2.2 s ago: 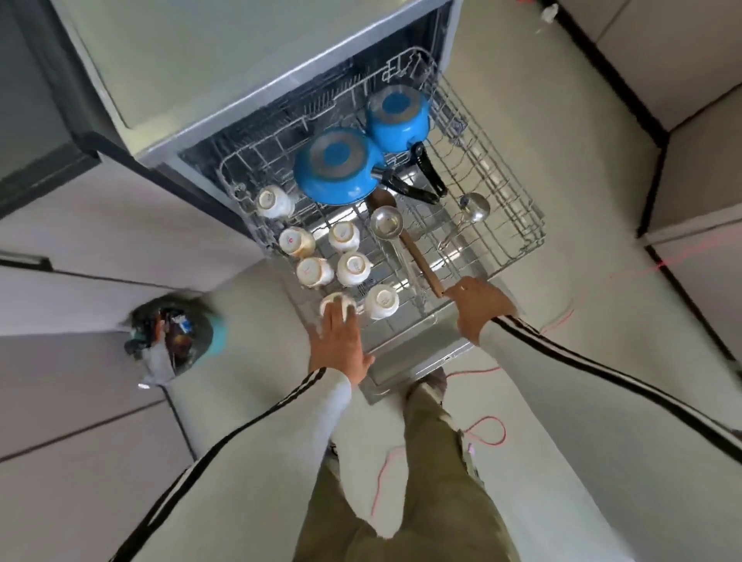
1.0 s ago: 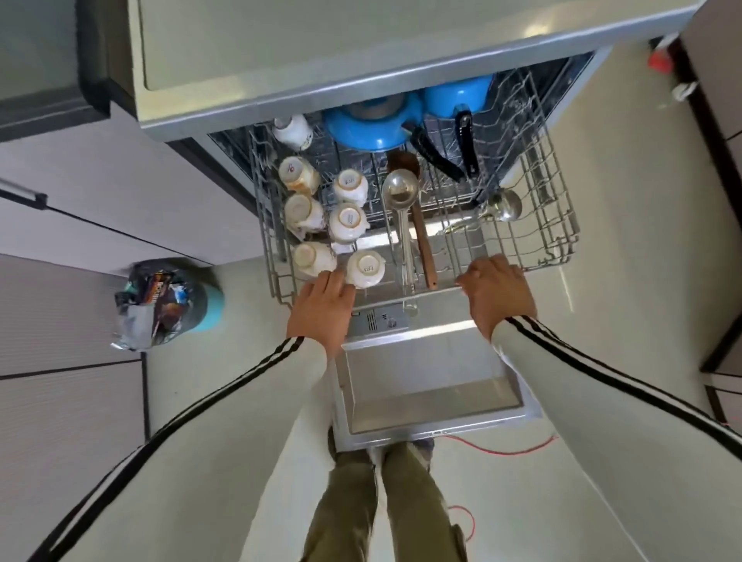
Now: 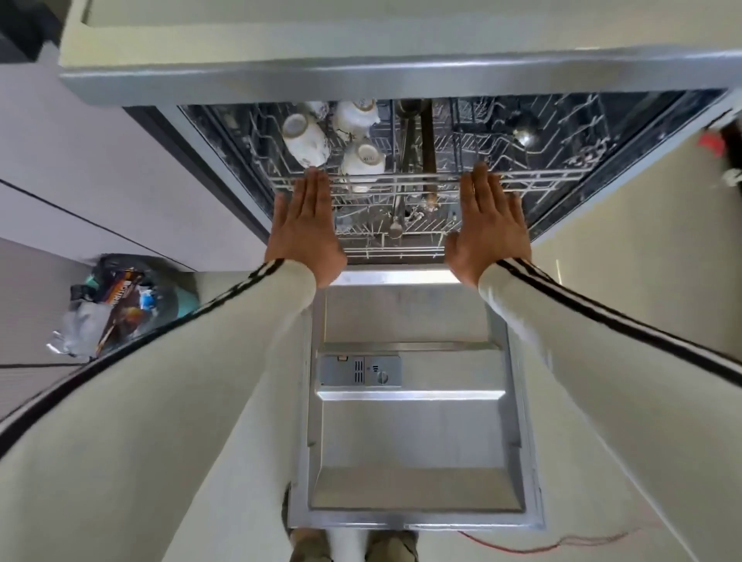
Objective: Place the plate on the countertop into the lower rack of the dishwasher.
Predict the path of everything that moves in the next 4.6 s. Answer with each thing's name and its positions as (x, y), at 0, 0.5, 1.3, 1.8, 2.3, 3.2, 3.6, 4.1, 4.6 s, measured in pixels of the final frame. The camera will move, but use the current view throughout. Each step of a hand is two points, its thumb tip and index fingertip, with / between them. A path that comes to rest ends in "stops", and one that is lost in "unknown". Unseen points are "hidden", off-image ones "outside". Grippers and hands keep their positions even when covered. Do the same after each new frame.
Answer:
upper dishwasher wire rack: (429, 130) (424, 133) (419, 165) stops
lower dishwasher wire rack: (394, 232) (394, 232) (404, 220) (407, 219) (411, 265) (415, 341) (414, 338) (423, 325) (423, 325)
left hand: (325, 243)/(317, 172) (331, 248)/(319, 177) (345, 290)/(345, 246) (348, 316)/(340, 272) (346, 392)/(338, 349) (344, 523)/(333, 476) (349, 500)/(336, 459) outside/(208, 549) outside
right hand: (452, 232)/(471, 171) (465, 240)/(464, 178) (415, 267)/(416, 225) (419, 284)/(414, 251) (423, 374)/(418, 340) (430, 522)/(424, 468) (419, 504)/(424, 459) outside/(315, 522) outside

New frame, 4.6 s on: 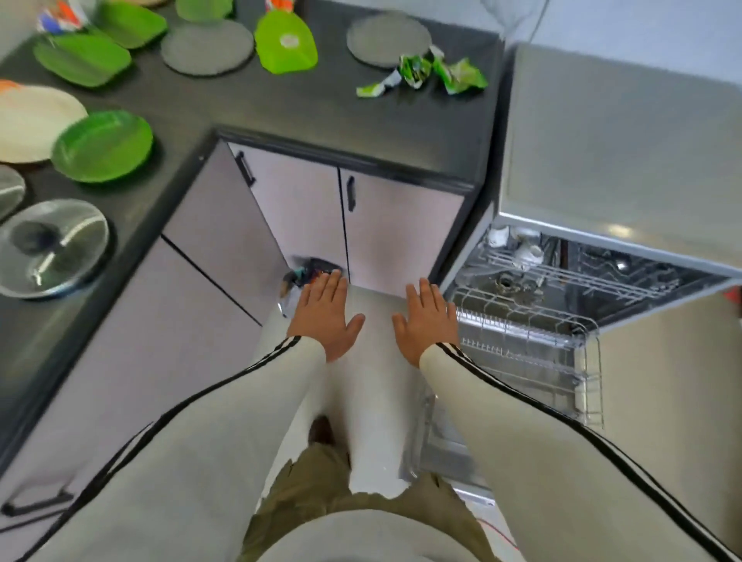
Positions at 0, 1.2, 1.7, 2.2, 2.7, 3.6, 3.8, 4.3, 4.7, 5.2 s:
grey speckled plate: (388, 39) (382, 23) (385, 21) (379, 7) (391, 10) (525, 404) (512, 392) (494, 318) (471, 296) (459, 319)
left hand: (360, 310)/(340, 272) (354, 70)/(344, 55) (352, 59)/(346, 48) (325, 49)/(311, 31) (355, 98)/(344, 73) (465, 381)/(479, 353) (462, 390)/(471, 362) (457, 355)/(457, 315) (445, 350)/(450, 310) (444, 353)/(451, 314)
right hand: (397, 310)/(413, 281) (402, 28)/(423, 10) (403, 27)/(420, 26) (409, 0)/(412, 4) (416, 51)/(418, 41) (523, 453)/(532, 441) (517, 426)/(516, 417) (495, 332)/(502, 324) (473, 318)/(478, 308) (455, 351)/(458, 349)

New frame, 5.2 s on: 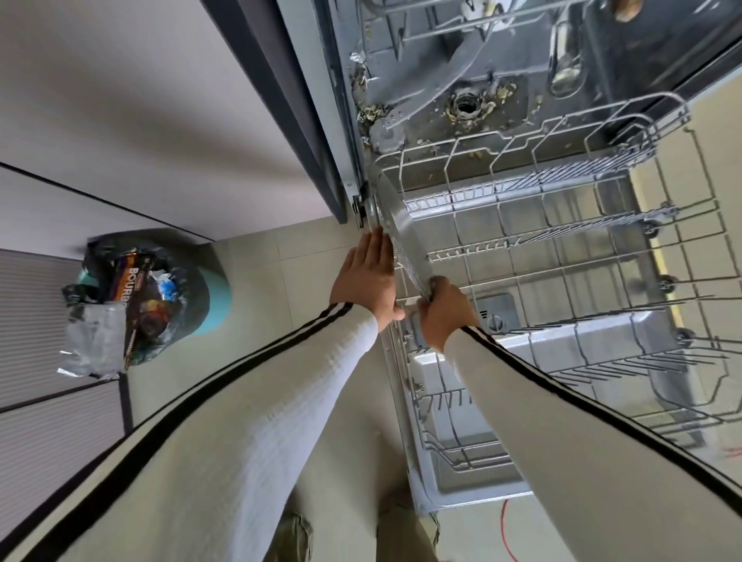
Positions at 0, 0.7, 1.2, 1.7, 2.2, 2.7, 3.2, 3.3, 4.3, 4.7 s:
grey speckled plate: (402, 235) (395, 225) (436, 203) (431, 240) stops
left hand: (404, 311)/(385, 229) (399, 312)/(393, 250) (419, 307)/(405, 233) (412, 319)/(391, 247) (402, 323)/(384, 255) unknown
right hand: (423, 301)/(428, 290) (419, 283)/(421, 277) (464, 256)/(467, 265) (443, 297)/(457, 294) (428, 327)/(458, 270) unknown

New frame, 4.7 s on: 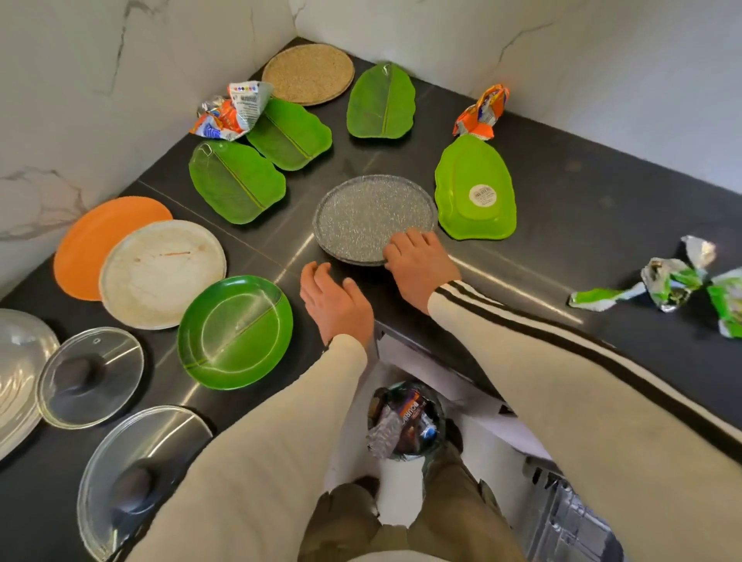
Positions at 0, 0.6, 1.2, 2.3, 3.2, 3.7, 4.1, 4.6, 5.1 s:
grey speckled plate: outside outside outside outside outside (620, 558) outside stops
grey speckled plate: (374, 219) (576, 490) outside outside outside outside outside stops
left hand: (346, 281)/(327, 268) (504, 486)/(494, 437) outside outside/(599, 547) outside outside/(591, 551) outside/(602, 546) outside outside
right hand: (395, 263)/(395, 259) outside outside outside outside outside outside outside outside

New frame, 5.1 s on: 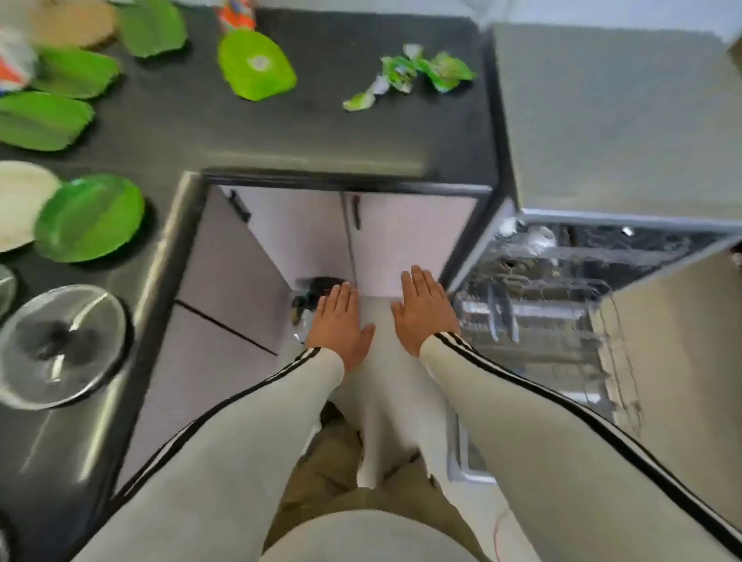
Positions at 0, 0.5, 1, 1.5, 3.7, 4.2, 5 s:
stained white plate: (17, 205) (17, 205) (17, 205) (8, 217) hidden hidden (598, 311)
orange plate: hidden outside outside outside hidden hidden (524, 297)
left hand: (370, 318)/(351, 284) (162, 262)/(123, 240) (83, 225)/(32, 225) outside unknown
right hand: (396, 299)/(408, 269) (157, 241)/(152, 208) (64, 191)/(54, 169) outside unknown

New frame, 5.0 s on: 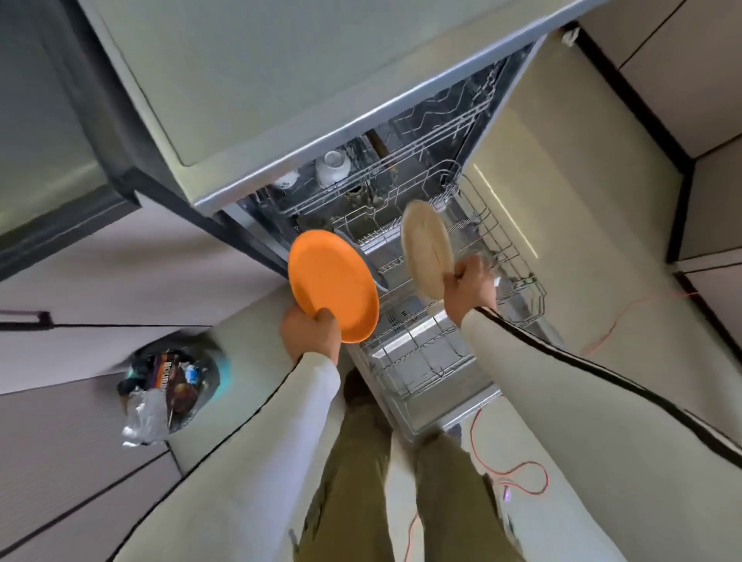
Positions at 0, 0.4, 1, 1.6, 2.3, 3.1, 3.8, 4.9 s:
stained white plate: (427, 249) (379, 245) (364, 247) (364, 258) stops
orange plate: (333, 285) (341, 256) (334, 249) (334, 260) (418, 236) (372, 248) stops
left hand: (319, 319)/(318, 316) (328, 286)/(323, 290) (323, 278)/(324, 284) (330, 291)/(328, 291) (384, 285)/(364, 276) (368, 276)/(356, 246) (373, 300)/(356, 269) outside
right hand: (452, 273)/(459, 273) (399, 268)/(405, 266) (376, 264)/(380, 264) (394, 283)/(392, 277) (443, 248)/(442, 246) (393, 274)/(397, 255) (399, 290)/(400, 264) outside

